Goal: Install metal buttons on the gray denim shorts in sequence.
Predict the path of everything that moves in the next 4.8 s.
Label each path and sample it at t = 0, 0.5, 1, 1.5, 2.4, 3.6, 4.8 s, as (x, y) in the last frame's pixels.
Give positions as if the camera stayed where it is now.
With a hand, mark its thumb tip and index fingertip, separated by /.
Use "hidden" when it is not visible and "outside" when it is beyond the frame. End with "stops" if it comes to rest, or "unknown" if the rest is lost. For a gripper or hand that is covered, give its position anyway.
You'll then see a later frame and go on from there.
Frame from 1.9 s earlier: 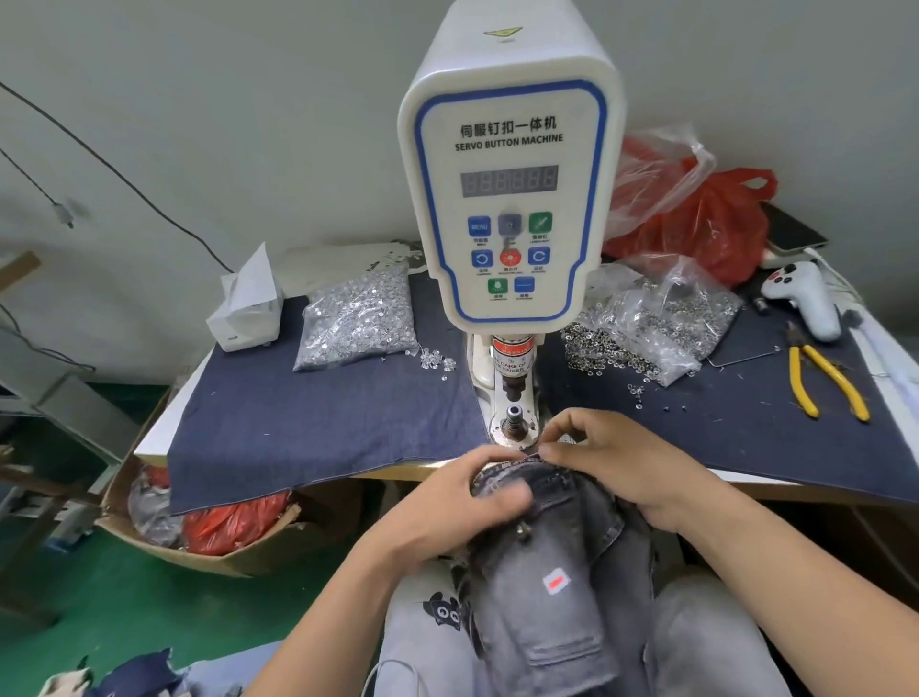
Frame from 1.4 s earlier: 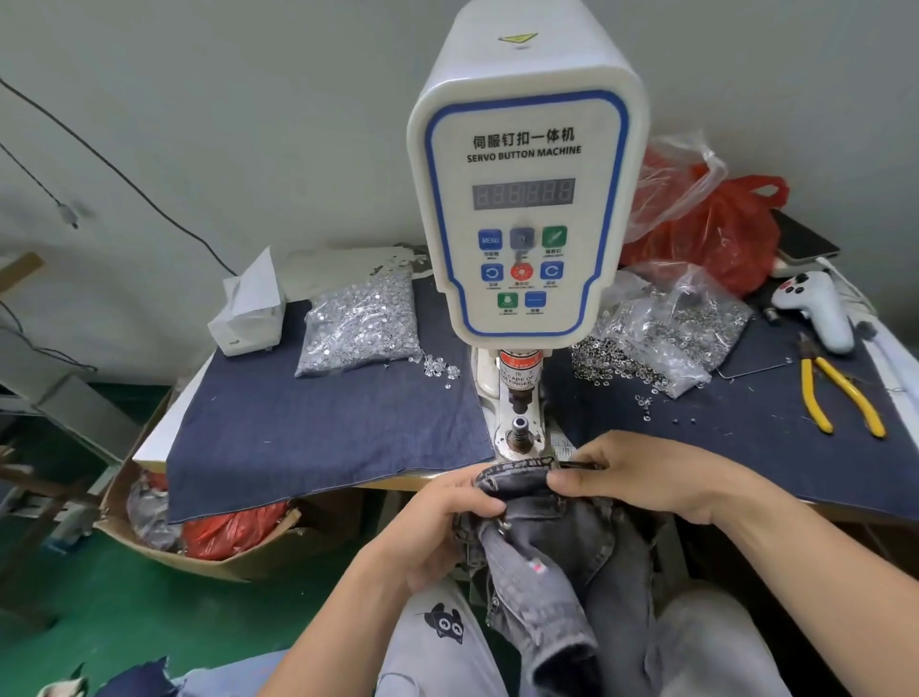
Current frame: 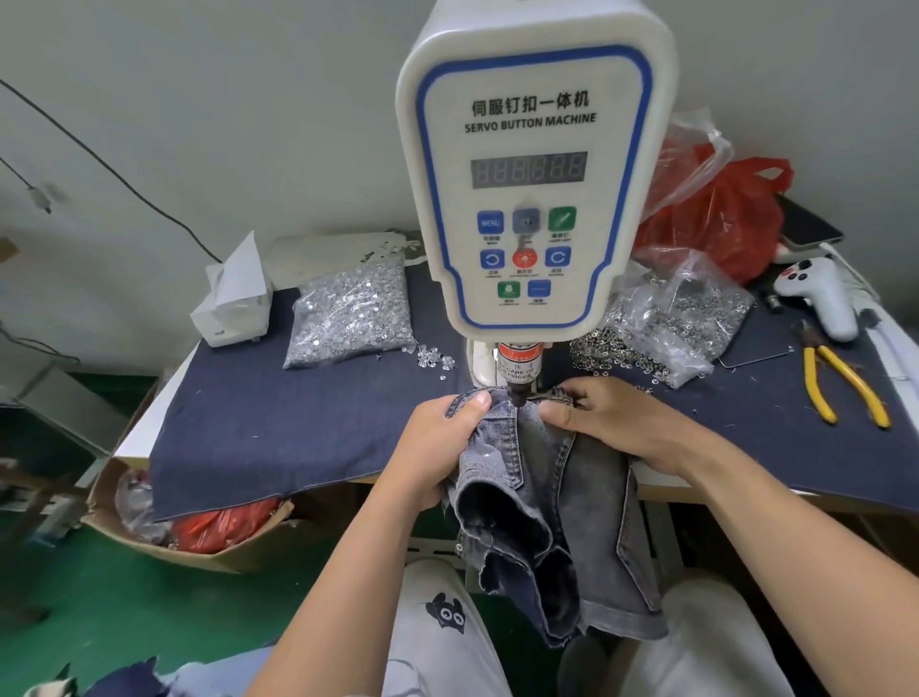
gray denim shorts: (553, 510) (548, 511) (549, 512) (546, 512) (550, 516) (546, 512) (534, 576)
left hand: (486, 392)/(497, 417) (491, 391)/(497, 419) (491, 393)/(498, 416) (488, 394)/(496, 417) (489, 399)/(497, 420) (489, 395)/(502, 400) (504, 525)/(515, 475)
right hand: (538, 402)/(537, 411) (543, 412)/(541, 410) (545, 414)/(547, 405) (545, 412)/(537, 406) (546, 414)/(546, 405) (546, 404)/(547, 400) (547, 535)/(536, 480)

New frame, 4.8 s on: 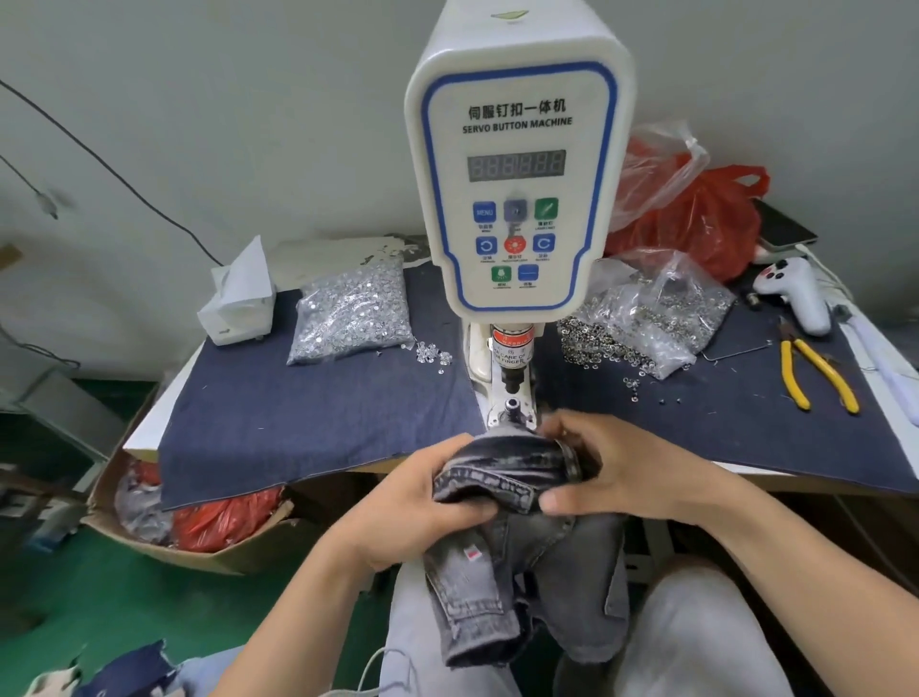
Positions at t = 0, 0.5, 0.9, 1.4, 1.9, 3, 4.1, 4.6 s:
gray denim shorts: (527, 546) (540, 585) (548, 592) (556, 587) (550, 580) (509, 587) (478, 535) (444, 533)
left hand: (499, 501)/(509, 455) (521, 513)/(520, 481) (517, 534)/(515, 518) (524, 525)/(492, 542) (532, 494)/(535, 480) (542, 421)/(548, 473) (469, 469)/(495, 461) (444, 400)/(420, 456)
right hand: (538, 507)/(529, 458) (544, 519)/(572, 516) (571, 545)/(544, 515) (572, 514)/(569, 501) (546, 495)/(559, 499) (556, 516)/(542, 490) (625, 352)/(631, 351) (639, 352)/(634, 354)

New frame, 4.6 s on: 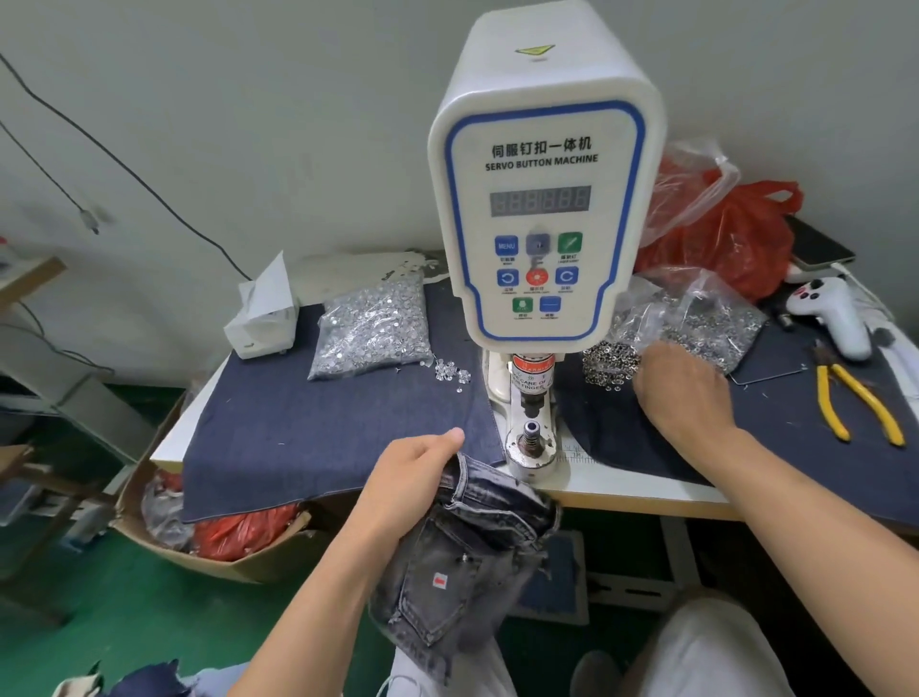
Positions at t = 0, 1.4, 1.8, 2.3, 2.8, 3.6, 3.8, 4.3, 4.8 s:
gray denim shorts: (459, 560) (454, 542) (477, 556) (510, 560) (507, 548) (565, 618) (576, 615) (575, 567) (554, 510)
left hand: (462, 423)/(437, 479) (466, 410)/(471, 414) (501, 426)/(508, 431) (534, 415)/(529, 418) (532, 418)/(527, 411) (549, 564)/(533, 559) (523, 534)/(541, 522) (532, 447)/(546, 465) (494, 392)/(484, 439)
right hand: (664, 375)/(659, 377) (532, 415)/(528, 424) (537, 413)/(530, 426) (607, 409)/(584, 421) (607, 410)/(583, 424) (550, 505)/(540, 518) (559, 524)/(540, 520) (583, 488)/(588, 504) (551, 404)/(552, 426)

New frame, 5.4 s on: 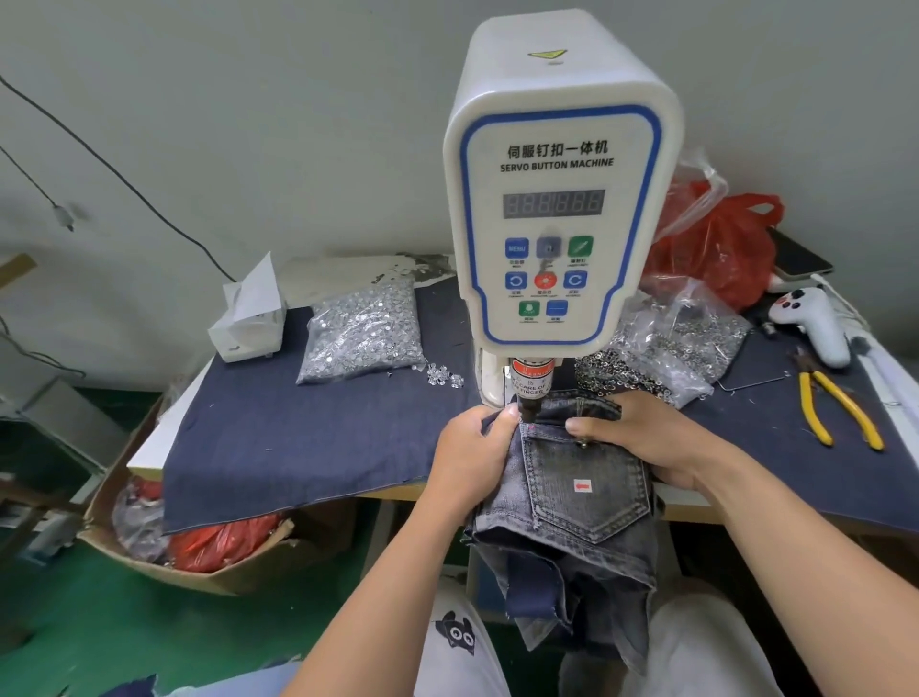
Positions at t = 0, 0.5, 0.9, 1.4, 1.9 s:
left hand: (508, 406)/(506, 437) (504, 402)/(482, 436) stops
right hand: (566, 426)/(564, 424) (570, 429)/(564, 422) (567, 428)/(562, 420) (568, 428)/(562, 421) (563, 402)/(556, 425)

